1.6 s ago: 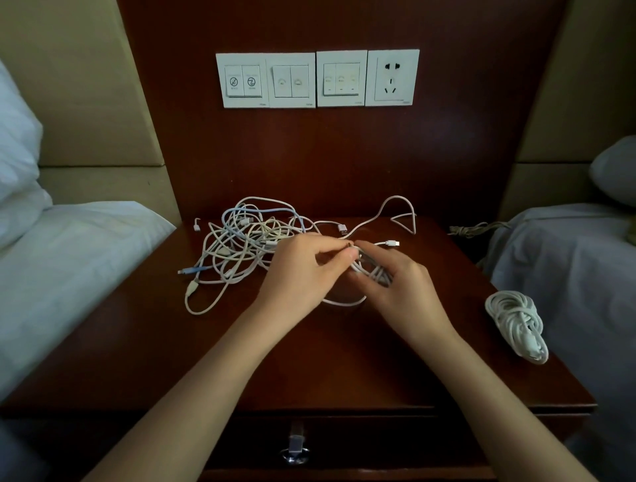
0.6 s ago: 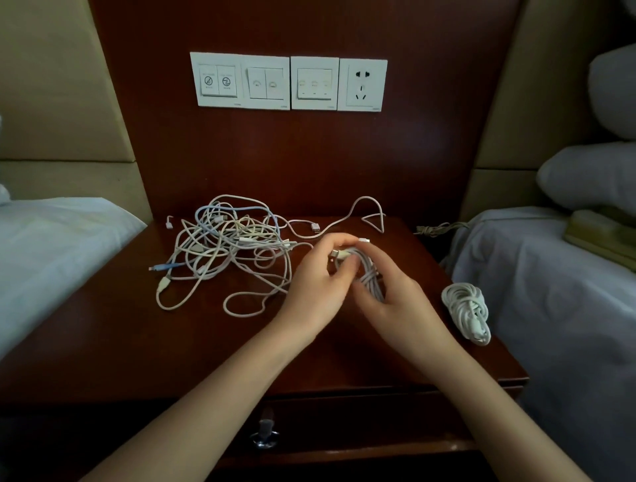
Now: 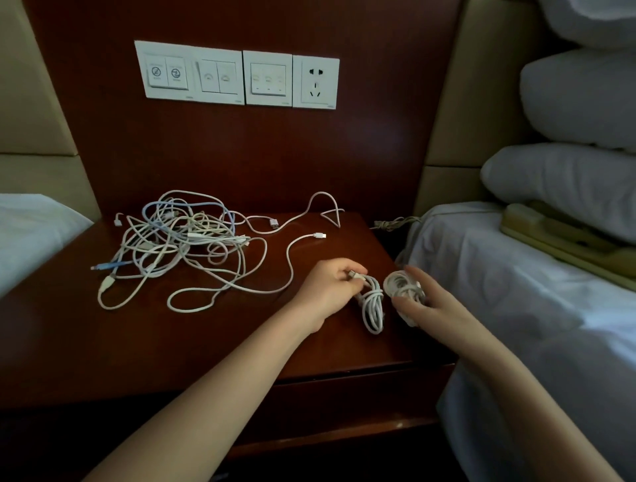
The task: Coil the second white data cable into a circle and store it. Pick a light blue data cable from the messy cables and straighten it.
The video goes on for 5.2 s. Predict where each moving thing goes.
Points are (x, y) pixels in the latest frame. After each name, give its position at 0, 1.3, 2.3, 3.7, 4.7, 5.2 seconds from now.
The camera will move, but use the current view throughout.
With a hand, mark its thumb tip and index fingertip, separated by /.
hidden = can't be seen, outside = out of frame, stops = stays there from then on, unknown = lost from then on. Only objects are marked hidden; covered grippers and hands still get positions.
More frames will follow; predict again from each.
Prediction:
white USB data cable: (263, 289) (270, 257) (242, 218) (271, 263) (290, 219) (308, 234)
left hand: (362, 278)/(369, 271) (275, 275)/(268, 256) (235, 232)/(246, 243) (281, 252)/(247, 252) (222, 229)/(240, 217) (265, 272)/(297, 257)
right hand: (387, 299)/(394, 263) (352, 265)/(347, 237) (277, 195)/(240, 193) (260, 227)/(234, 246) (318, 201)/(287, 189) (331, 205)/(315, 193)

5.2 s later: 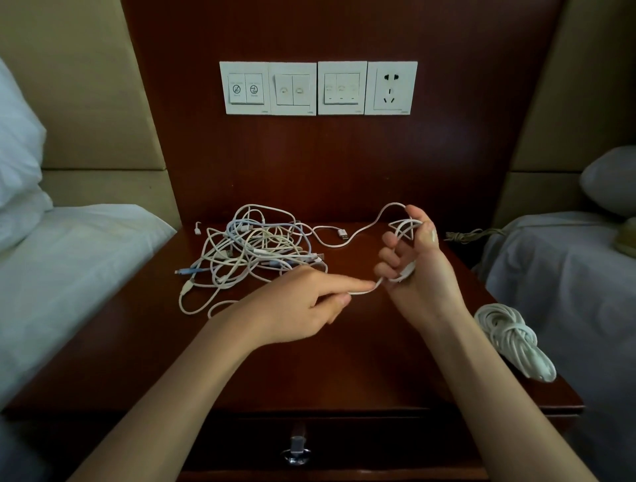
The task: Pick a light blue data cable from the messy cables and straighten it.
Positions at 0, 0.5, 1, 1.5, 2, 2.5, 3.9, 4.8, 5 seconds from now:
white USB data cable: (399, 253) (371, 297) (349, 291) (353, 291) (344, 279) (336, 264) (351, 270) (338, 263) (344, 265)
left hand: (350, 291)/(384, 277) (379, 296)/(375, 302) (365, 285)/(327, 275) (347, 271)/(344, 284) (337, 262)/(333, 269) (333, 246)/(335, 264) (339, 264)/(336, 280) (343, 256)/(346, 303) (355, 261)/(357, 301)
right hand: (419, 221)/(403, 208) (366, 233)/(344, 260) (336, 241)/(309, 294) (339, 239)/(307, 289) (335, 273)/(345, 298) (347, 235)/(353, 277) (363, 239)/(368, 284) (358, 248)/(365, 294) (360, 241)/(371, 284)

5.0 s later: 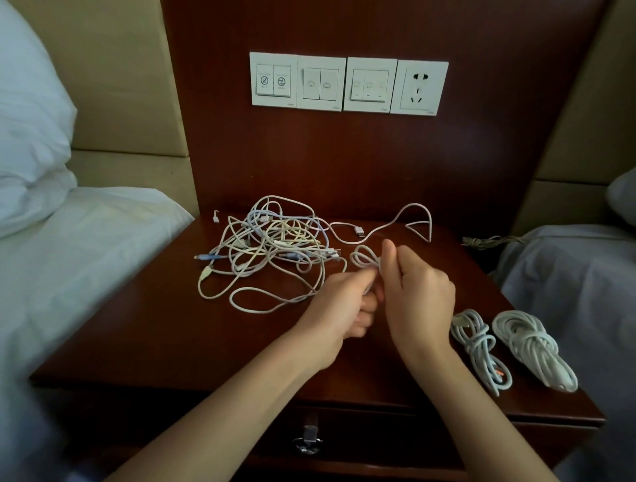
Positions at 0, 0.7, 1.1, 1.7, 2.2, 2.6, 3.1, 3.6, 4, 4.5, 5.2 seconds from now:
white USB data cable: (367, 260) (358, 267) (347, 259) (357, 271) (362, 259) (365, 278) (387, 274) (389, 273) (393, 270) (384, 280) (362, 290)
left hand: (377, 257)/(378, 297) (356, 253)/(354, 293) (354, 245)/(350, 279) (364, 262)/(358, 288) (360, 258)/(360, 264) (363, 267)/(361, 274) (374, 262)/(391, 264) (381, 248)/(383, 281) (373, 254)/(384, 249) (380, 273)/(376, 274) (359, 269)/(359, 263)
right hand: (385, 237)/(393, 281) (355, 274)/(360, 282) (366, 275)/(355, 265) (357, 286)/(340, 281) (372, 275)/(364, 269) (360, 259)/(343, 270) (385, 257)/(373, 263) (385, 252)/(375, 252) (390, 249)/(379, 248) (385, 264)/(370, 262) (361, 272)/(342, 264)

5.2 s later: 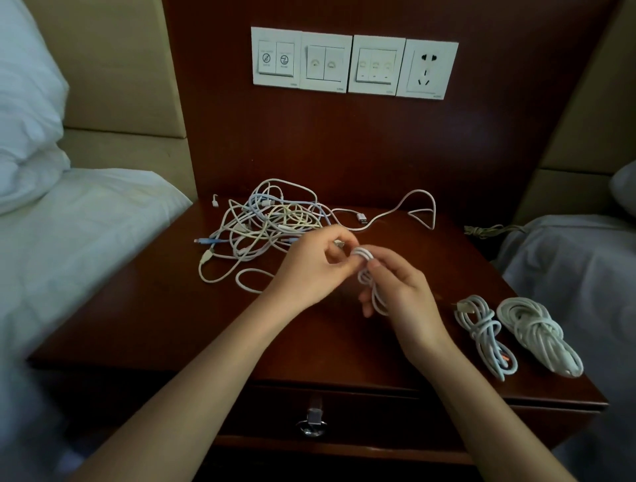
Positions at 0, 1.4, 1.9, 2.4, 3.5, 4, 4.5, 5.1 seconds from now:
white USB data cable: (368, 275) (396, 258) (399, 254) (480, 269) (510, 334) stops
light blue data cable: (254, 212) (254, 212) (254, 212) (254, 212) (254, 212) (254, 212) (254, 212) (321, 190)
left hand: (365, 254)/(365, 248) (366, 250)/(375, 248) (384, 235)/(395, 234) (456, 248)/(461, 239) (490, 275)/(495, 284) (396, 246)/(401, 240) (334, 241)/(323, 220) (344, 214)/(345, 222)
right hand: (367, 257)/(347, 249) (410, 245)/(421, 230) (381, 256)/(386, 243) (456, 273)/(468, 259) (498, 292)/(491, 260) (411, 268)/(399, 243) (360, 253)/(347, 243) (363, 251)/(361, 225)

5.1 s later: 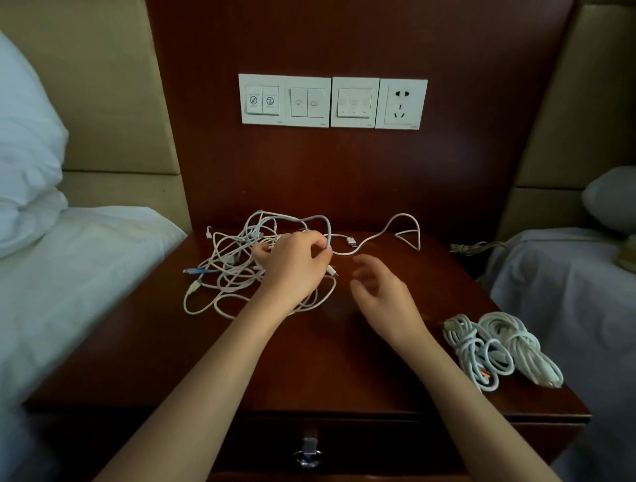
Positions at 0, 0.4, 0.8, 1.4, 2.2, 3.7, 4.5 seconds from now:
light blue data cable: (308, 221) (318, 203) (345, 263) (381, 212) (370, 246) (330, 263) (324, 258)
left hand: (331, 242)/(332, 250) (327, 212)/(332, 215) (347, 251)/(332, 262) (336, 221)/(346, 226) (339, 248)/(354, 248) (331, 239)/(338, 244) (324, 241)/(333, 237)
right hand: (351, 277)/(348, 251) (342, 244)/(333, 234) (338, 269)/(341, 274) (397, 214)/(364, 218) (407, 215)/(404, 203) (315, 251)/(306, 262) (305, 253)/(295, 258)

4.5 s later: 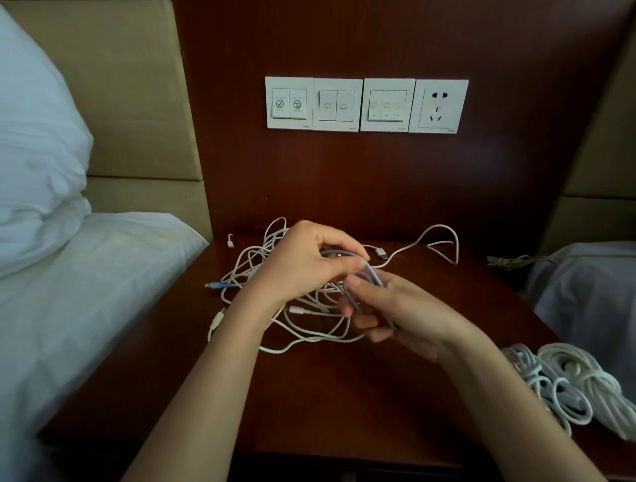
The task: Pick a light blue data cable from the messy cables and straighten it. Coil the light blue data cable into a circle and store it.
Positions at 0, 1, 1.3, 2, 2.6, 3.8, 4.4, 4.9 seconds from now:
light blue data cable: (365, 279) (370, 250) (390, 176) (347, 122) (374, 99) (383, 113) (394, 231) (431, 277)
tangle of white cables: (273, 286) (273, 286) (297, 263) (296, 251) (308, 271) (294, 261) (301, 274) (281, 274)
left hand: (361, 258)/(372, 255) (311, 251)/(322, 260) (294, 223)/(302, 236) (322, 105)/(323, 127) (318, 223)/(320, 232) (327, 190)/(334, 201) (310, 215)/(306, 211) (397, 260)/(415, 251)
right hand: (343, 272)/(331, 277) (382, 224)/(348, 226) (422, 148)/(385, 149) (327, 159)/(316, 180) (372, 91)/(355, 110) (379, 87)/(361, 99) (382, 205)/(369, 215) (423, 253)/(401, 261)

